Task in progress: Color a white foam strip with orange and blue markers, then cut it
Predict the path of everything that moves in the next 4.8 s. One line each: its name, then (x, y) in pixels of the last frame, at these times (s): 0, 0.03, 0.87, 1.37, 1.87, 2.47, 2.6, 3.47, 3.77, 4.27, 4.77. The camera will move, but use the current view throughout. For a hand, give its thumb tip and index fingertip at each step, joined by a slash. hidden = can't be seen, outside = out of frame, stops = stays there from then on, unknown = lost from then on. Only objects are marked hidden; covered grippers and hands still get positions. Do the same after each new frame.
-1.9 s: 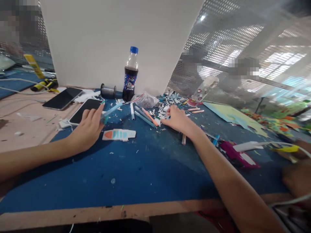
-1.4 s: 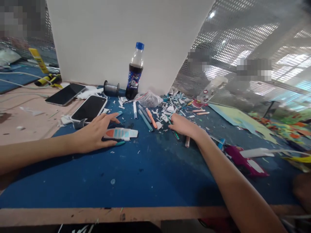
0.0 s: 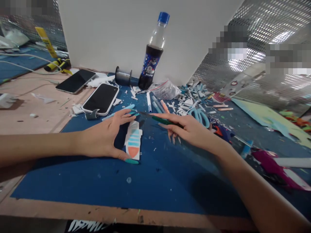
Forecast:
white foam strip with orange and blue markings: (133, 141) (134, 142) (133, 145) stops
green-handled craft knife: (159, 119) (160, 120) (150, 133) (152, 128) (151, 132) (150, 136) (151, 137) (151, 137) (151, 137) stops
left hand: (130, 158)/(133, 112) (130, 158)/(134, 113) (127, 162)/(135, 115) (126, 166)/(133, 116) (128, 168)/(132, 116) (127, 167)/(131, 117) (127, 166)/(131, 118) (127, 166)/(133, 118) (127, 166)/(133, 119) (129, 165)/(133, 119) (130, 169)/(134, 116)
right hand: (167, 126)/(154, 114) (168, 126)/(154, 113) (165, 134)/(143, 129) (165, 132)/(145, 123) unknown

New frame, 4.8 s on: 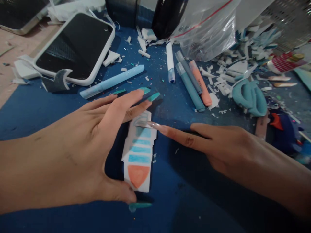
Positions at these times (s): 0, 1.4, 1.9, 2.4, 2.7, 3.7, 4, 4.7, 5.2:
green-handled craft knife: (167, 129) hidden (180, 129) (175, 128) (173, 129) (170, 129) (171, 130) (183, 131) (169, 135)
left hand: (133, 193)/(145, 92) (131, 186)/(153, 100) (133, 192)/(151, 97) (134, 195)/(153, 100) (136, 194)/(153, 100) (134, 190)/(153, 105) (134, 191)/(152, 102) (132, 191)/(153, 100) (134, 185)/(150, 99)

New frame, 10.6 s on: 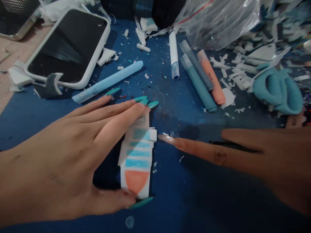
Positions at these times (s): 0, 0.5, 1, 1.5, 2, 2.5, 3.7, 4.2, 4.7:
white foam strip with orange and blue markings: (138, 155) (137, 156) (132, 155) (132, 156) (132, 156) (132, 158) (137, 156) (136, 157) (134, 156)
left hand: (129, 193)/(145, 106) (133, 189)/(150, 105) (129, 197)/(148, 104) (129, 195)/(146, 104) (130, 191)/(146, 105) (134, 202)/(151, 101) (135, 190)/(151, 108) (134, 191)/(151, 108) (137, 203)/(153, 107)

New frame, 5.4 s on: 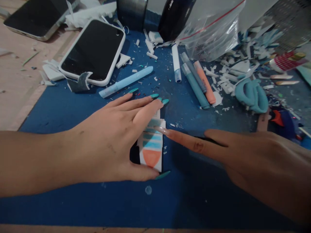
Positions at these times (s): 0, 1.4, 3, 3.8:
left hand: (157, 176)/(167, 102) (151, 170)/(165, 104) (155, 170)/(166, 102) (155, 166)/(165, 103)
right hand: (232, 148)/(172, 130) (215, 139)/(176, 132) (220, 152)/(169, 133) (229, 147)/(167, 133)

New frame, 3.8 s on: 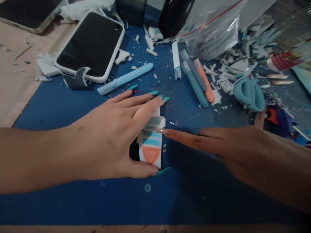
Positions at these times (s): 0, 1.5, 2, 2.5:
green-handled craft knife: (174, 133) hidden hidden (183, 143)

